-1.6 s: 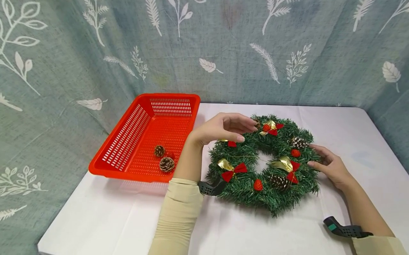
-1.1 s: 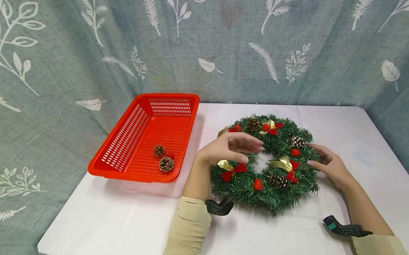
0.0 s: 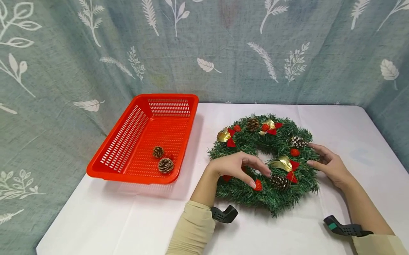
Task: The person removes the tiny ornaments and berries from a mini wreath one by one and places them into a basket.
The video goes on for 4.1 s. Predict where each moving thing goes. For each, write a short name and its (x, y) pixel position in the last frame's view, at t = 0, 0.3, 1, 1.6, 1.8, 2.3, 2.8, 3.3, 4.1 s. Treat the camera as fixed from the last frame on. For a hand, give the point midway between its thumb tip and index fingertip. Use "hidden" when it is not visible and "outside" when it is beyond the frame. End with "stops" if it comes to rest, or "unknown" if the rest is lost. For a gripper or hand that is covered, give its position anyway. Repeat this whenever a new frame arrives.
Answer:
small red berry ornament: (258, 185) (258, 185) (258, 186) (260, 179) (260, 177) (258, 172) (249, 168) (241, 152) (224, 131)
left hand: (254, 179) (253, 185) (252, 187) (253, 179) (253, 176) (252, 172) (243, 168) (235, 151) (217, 131)

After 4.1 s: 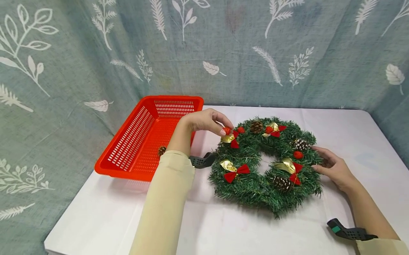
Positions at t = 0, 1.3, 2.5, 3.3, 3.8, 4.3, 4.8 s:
small red berry ornament: (228, 131) (185, 116) hidden hidden (168, 140) stops
left hand: (221, 132) (181, 116) (173, 129) (178, 111) (189, 97) (211, 101) (230, 111)

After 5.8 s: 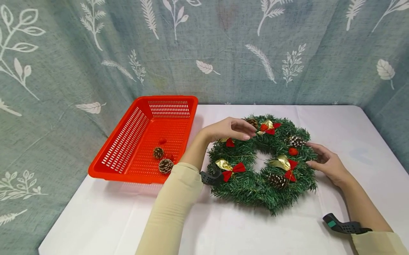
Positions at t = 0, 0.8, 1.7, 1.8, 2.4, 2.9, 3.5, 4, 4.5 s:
white-tipped pine cone: (277, 181) (277, 181) (277, 181) (277, 181) (277, 181) (277, 181) (278, 181) (268, 169) (257, 168)
left hand: (244, 134) (260, 153) (274, 172) (275, 173) (275, 179) (276, 185) (274, 183) (266, 171) (253, 168)

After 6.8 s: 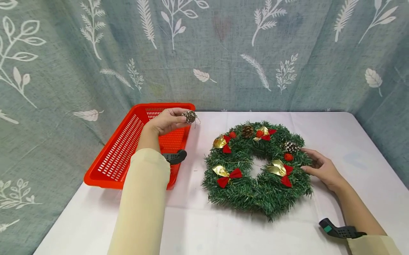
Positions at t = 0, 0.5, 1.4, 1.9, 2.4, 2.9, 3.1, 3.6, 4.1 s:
white-tipped pine cone: (189, 117) (170, 119) (171, 139) (175, 139) (172, 147) stops
left hand: (182, 116) (163, 119) (166, 138) (167, 134) (167, 120) (170, 111) (174, 107) (191, 100) (207, 101)

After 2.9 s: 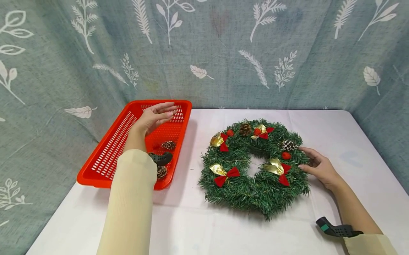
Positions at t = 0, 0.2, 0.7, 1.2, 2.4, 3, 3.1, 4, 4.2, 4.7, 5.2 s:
small red berry ornament: (230, 132) (230, 132) (230, 132) (230, 132) (230, 132) (230, 132) (230, 132) (224, 123) (221, 120) (215, 112) (193, 103)
left hand: (166, 108) (170, 104) (187, 97) (204, 98) (224, 126) (223, 132) (223, 133) (217, 123) (215, 120) (208, 112) (188, 103)

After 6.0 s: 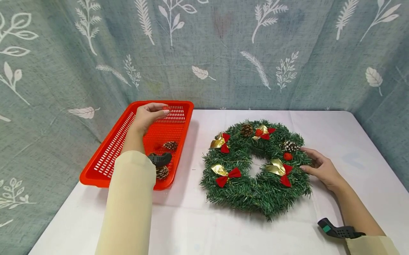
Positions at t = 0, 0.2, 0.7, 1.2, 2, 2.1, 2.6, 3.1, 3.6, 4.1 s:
small red berry ornament: (167, 109) (160, 115) (161, 142) (163, 148) (164, 151) (164, 152) (165, 154) (165, 154) hidden hidden
left hand: (161, 109) (155, 115) (159, 141) (159, 148) (159, 144) (160, 142) (165, 130) (179, 115) (197, 112) (215, 110)

